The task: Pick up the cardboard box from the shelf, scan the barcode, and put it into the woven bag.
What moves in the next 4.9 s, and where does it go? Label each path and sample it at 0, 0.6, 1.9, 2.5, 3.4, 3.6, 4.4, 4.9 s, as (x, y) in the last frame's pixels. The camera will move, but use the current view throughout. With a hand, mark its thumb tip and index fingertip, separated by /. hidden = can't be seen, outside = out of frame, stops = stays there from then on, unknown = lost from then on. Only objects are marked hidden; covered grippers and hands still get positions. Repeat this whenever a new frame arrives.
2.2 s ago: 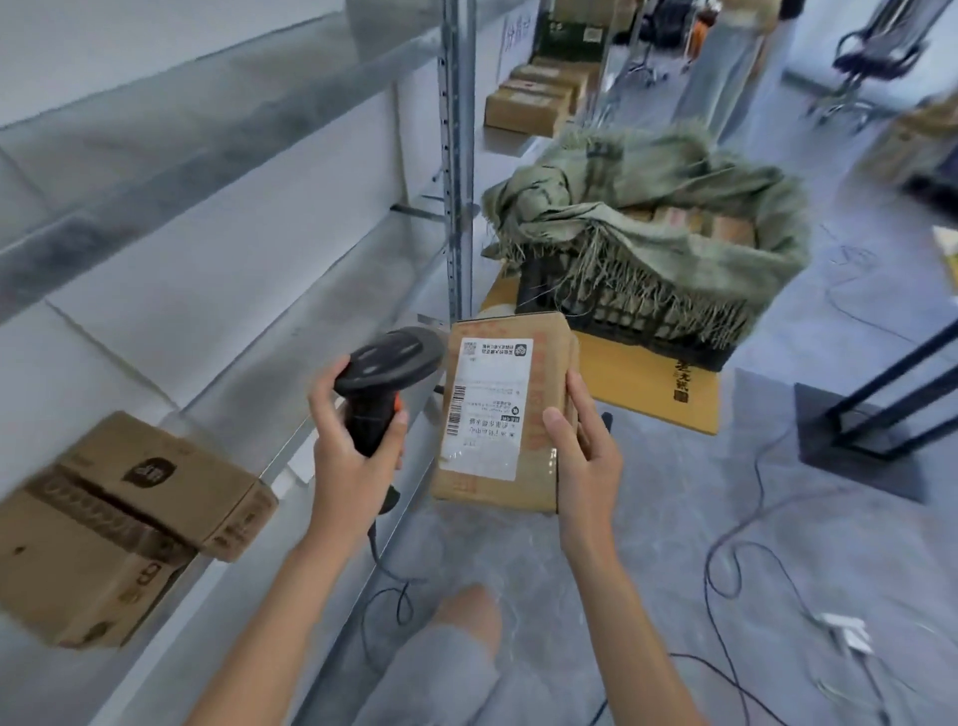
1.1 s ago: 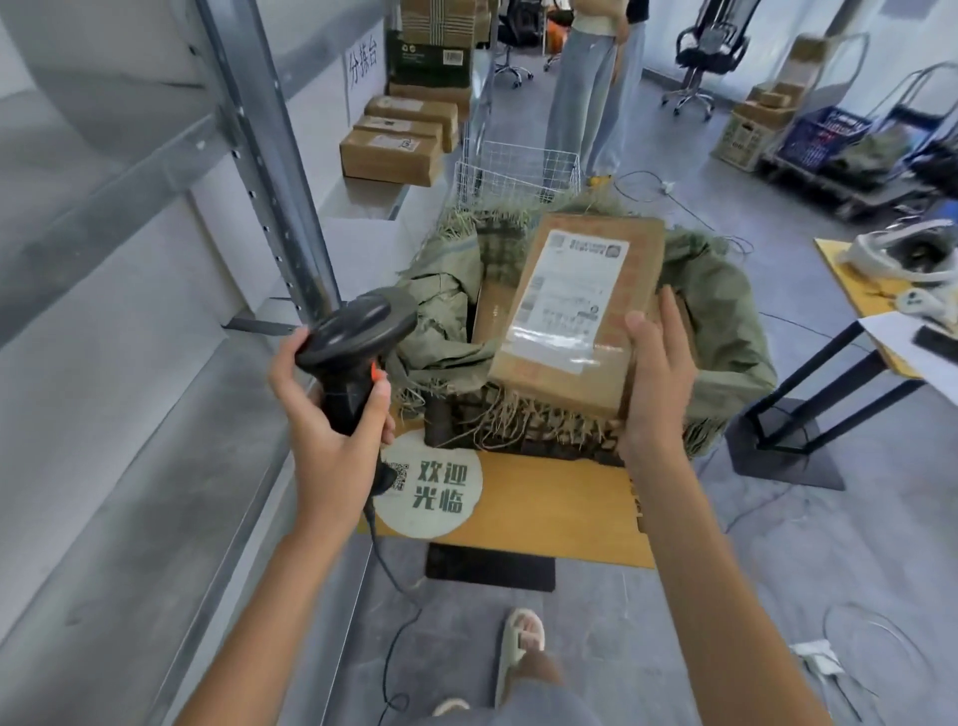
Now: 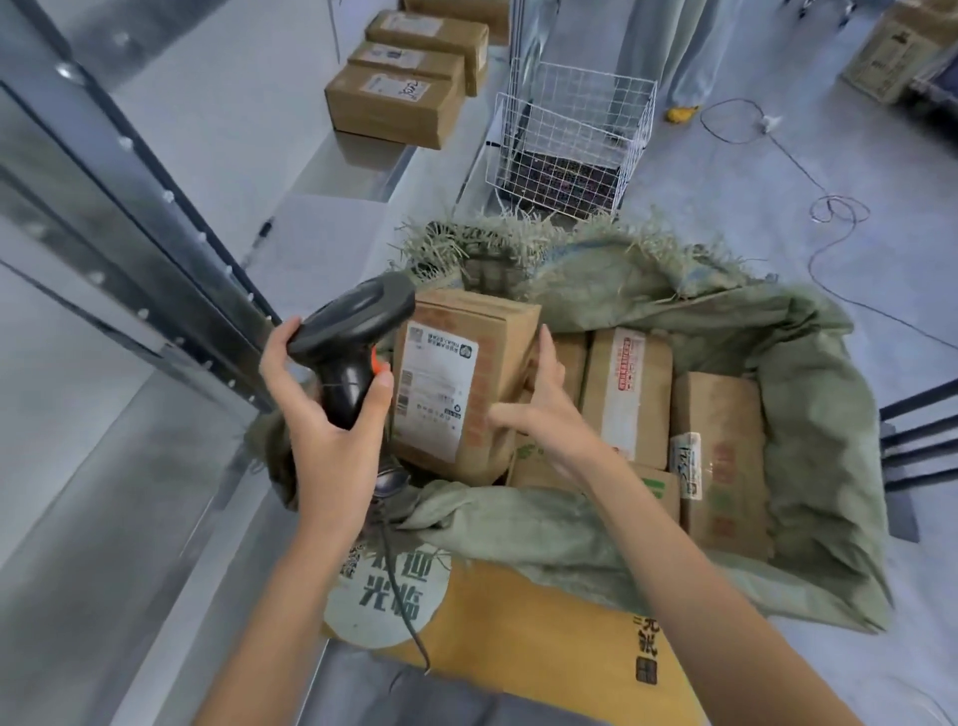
black handheld barcode scanner: (349, 347) (322, 348) (352, 344) (259, 345) (245, 370) (177, 446) hidden hidden
cardboard box with faint red print: (461, 383) (441, 403) (437, 402) (434, 436) (431, 457) (431, 457) hidden hidden
left hand: (382, 374)/(299, 321) (357, 367)/(277, 316) (387, 372)/(309, 311) (301, 367)/(201, 320) (295, 391)/(184, 335) (241, 468)/(86, 433) unknown
right hand: (481, 422)/(540, 324) (486, 478)/(503, 352) (437, 353)/(457, 292) (417, 446)/(422, 380) (429, 391)/(446, 331) (363, 374)/(384, 299) unknown

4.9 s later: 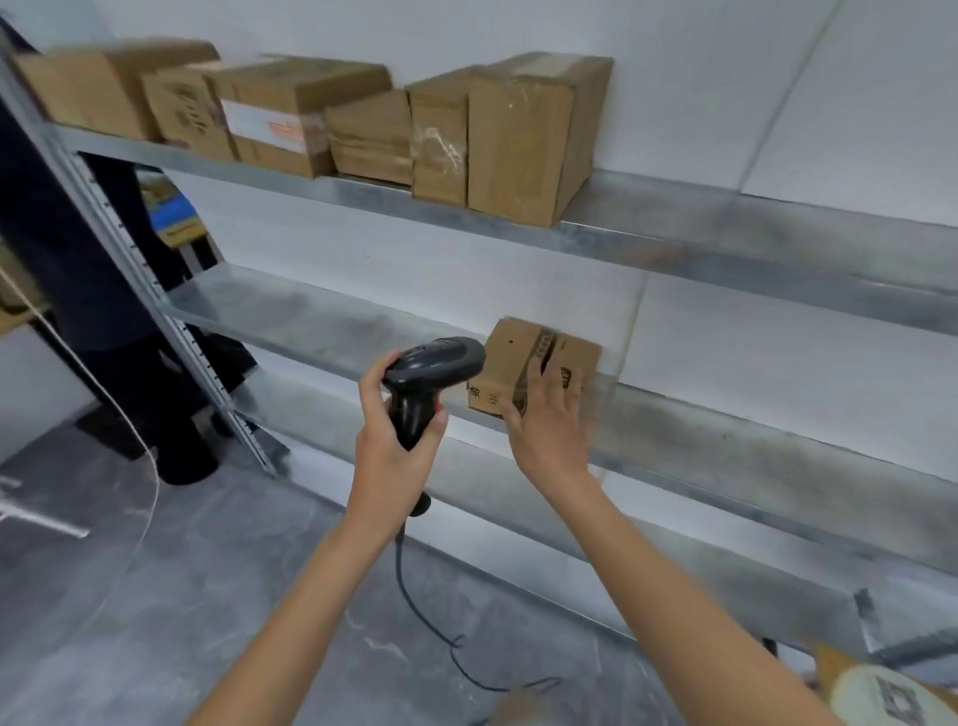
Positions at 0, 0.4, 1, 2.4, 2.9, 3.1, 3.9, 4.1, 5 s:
black handheld barcode scanner: (424, 382) (402, 351) (419, 319) (374, 283) (351, 285) (339, 286) (347, 320) (349, 323) (341, 315)
patterned cardboard box with black lettering: (506, 364) (506, 364) (506, 364) (491, 353) (493, 353) (472, 330) (438, 310) (435, 308) (434, 303)
left hand: (441, 413)/(403, 354) (418, 375)/(383, 325) (427, 342)/(410, 297) (388, 305)/(363, 260) (361, 309)/(338, 264) (347, 313)/(326, 266) (346, 346)/(337, 294) (349, 351)/(339, 297) (342, 346)/(329, 292)
right hand: (506, 396)/(539, 358) (482, 374)/(515, 341) (463, 365)/(508, 341) (464, 350)/(505, 335) (471, 349)/(499, 337) (462, 334)/(490, 316) (429, 320)/(457, 298) (426, 319)/(455, 296) (424, 314)/(453, 292)

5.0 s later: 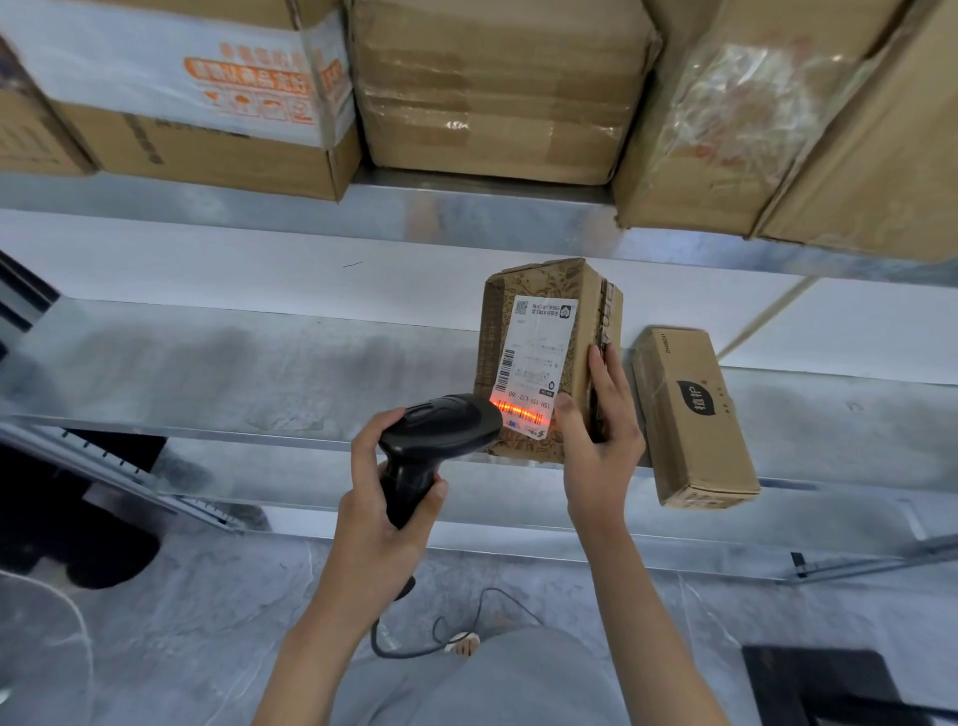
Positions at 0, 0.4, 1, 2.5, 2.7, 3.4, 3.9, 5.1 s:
black handheld barcode scanner: (430, 442) (420, 443) (425, 433) (431, 394) (441, 388) outside outside outside
patterned cardboard box with black lettering: (548, 359) (546, 356) (540, 351) (543, 364) (552, 365) outside outside outside
left hand: (437, 486)/(406, 416) (430, 488)/(397, 417) (432, 475)/(405, 405) (407, 430)/(420, 365) (421, 426)/(430, 359) (920, 535)/outside outside outside
right hand: (564, 396)/(595, 344) (564, 392)/(594, 339) (559, 384)/(586, 329) (555, 343)/(555, 293) (569, 345)/(570, 295) outside outside outside

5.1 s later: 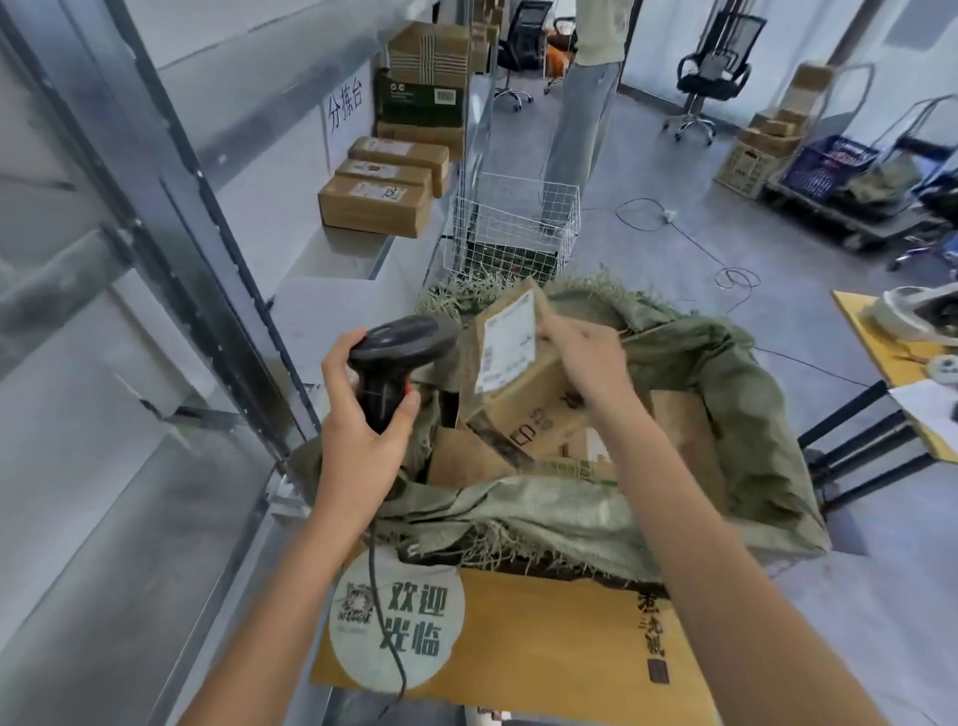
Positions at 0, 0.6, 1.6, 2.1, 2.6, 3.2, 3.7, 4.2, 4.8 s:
black handheld barcode scanner: (394, 364) (410, 363) (398, 360) (321, 390) (176, 666) hidden hidden hidden hidden
patterned cardboard box with black lettering: (531, 374) (496, 357) (475, 353) (487, 364) (487, 364) hidden hidden hidden hidden
left hand: (413, 393)/(364, 333) (427, 391)/(390, 331) (413, 393)/(373, 334) (348, 417)/(290, 354) (235, 658)/(94, 691) unknown
right hand: (534, 319)/(528, 320) (458, 371)/(489, 341) (449, 356)/(468, 333) (396, 335)/(417, 295) (244, 516)/(229, 437) outside unknown

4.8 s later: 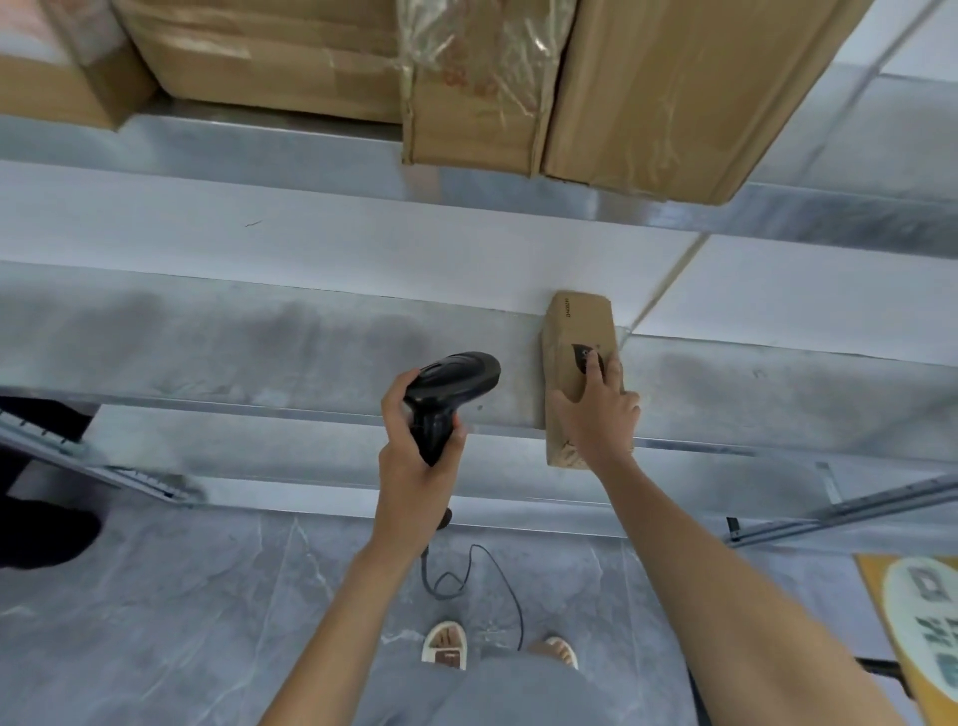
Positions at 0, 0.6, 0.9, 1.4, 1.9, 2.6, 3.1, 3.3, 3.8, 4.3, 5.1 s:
black handheld barcode scanner: (443, 395) (393, 417) (392, 403) (411, 402) (371, 409) (336, 414) (345, 420) (341, 418) (332, 413) (384, 401) outside
long cardboard box with black logo: (581, 377) (471, 420) (485, 407) (482, 417) (501, 385) (476, 402) (469, 408) (473, 406) (478, 397) (535, 407) outside
left hand: (456, 421)/(426, 370) (420, 432)/(365, 401) (426, 421)/(365, 390) (447, 418)/(378, 373) (399, 434)/(341, 380) (363, 439)/(298, 388) (373, 448)/(310, 398) (369, 446)/(305, 396) (359, 440)/(293, 390) (406, 431)/(358, 378) outside
right hand: (561, 387)/(597, 352) (468, 441)/(507, 389) (465, 433)/(507, 396) (470, 441)/(508, 376) (505, 427)/(541, 362) (472, 460)/(505, 377) (471, 470)/(495, 386) (474, 466)/(500, 383) (475, 456)/(504, 373) (533, 454)/(574, 383) outside

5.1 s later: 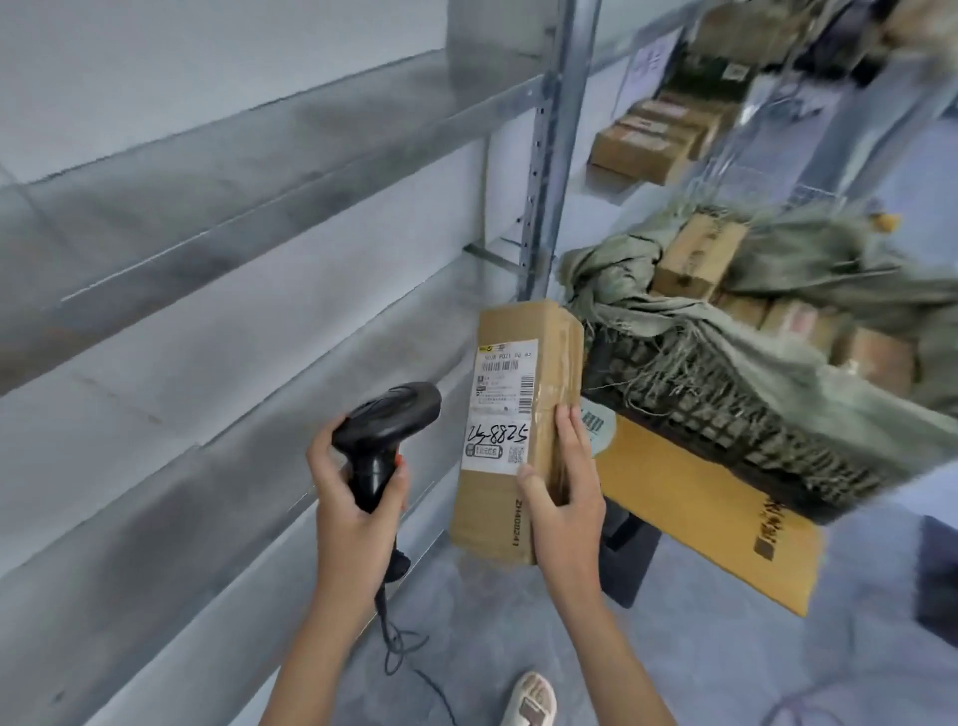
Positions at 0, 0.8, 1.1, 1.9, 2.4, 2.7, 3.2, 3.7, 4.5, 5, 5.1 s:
black handheld barcode scanner: (380, 436) (667, 232) (701, 180) (687, 195) (689, 201) (694, 200) (703, 204) (708, 196) (692, 186) (533, 211) (495, 225)
long cardboard box with black logo: (518, 431) (834, 312) (793, 286) (761, 301) (782, 306) (808, 306) (810, 285) (810, 285) (826, 295) stops
left hand: (404, 463)/(354, 417) (668, 265)/(665, 197) (700, 210)/(698, 151) (691, 218)/(683, 172) (694, 223)/(685, 180) (696, 224)/(690, 178) (698, 233)/(705, 178) (697, 228)/(710, 170) (700, 212)/(685, 159) (538, 240)/(528, 182) (503, 253)/(485, 197)
right hand: (522, 466)/(561, 400) (885, 282)/(895, 257) (803, 233)/(795, 252) (736, 282)/(769, 268) (767, 297)/(785, 271) (808, 318)/(801, 286) (795, 291)/(785, 263) (786, 288)/(787, 250) (754, 231)/(759, 199) (578, 223)/(577, 186) (536, 237)/(534, 198)

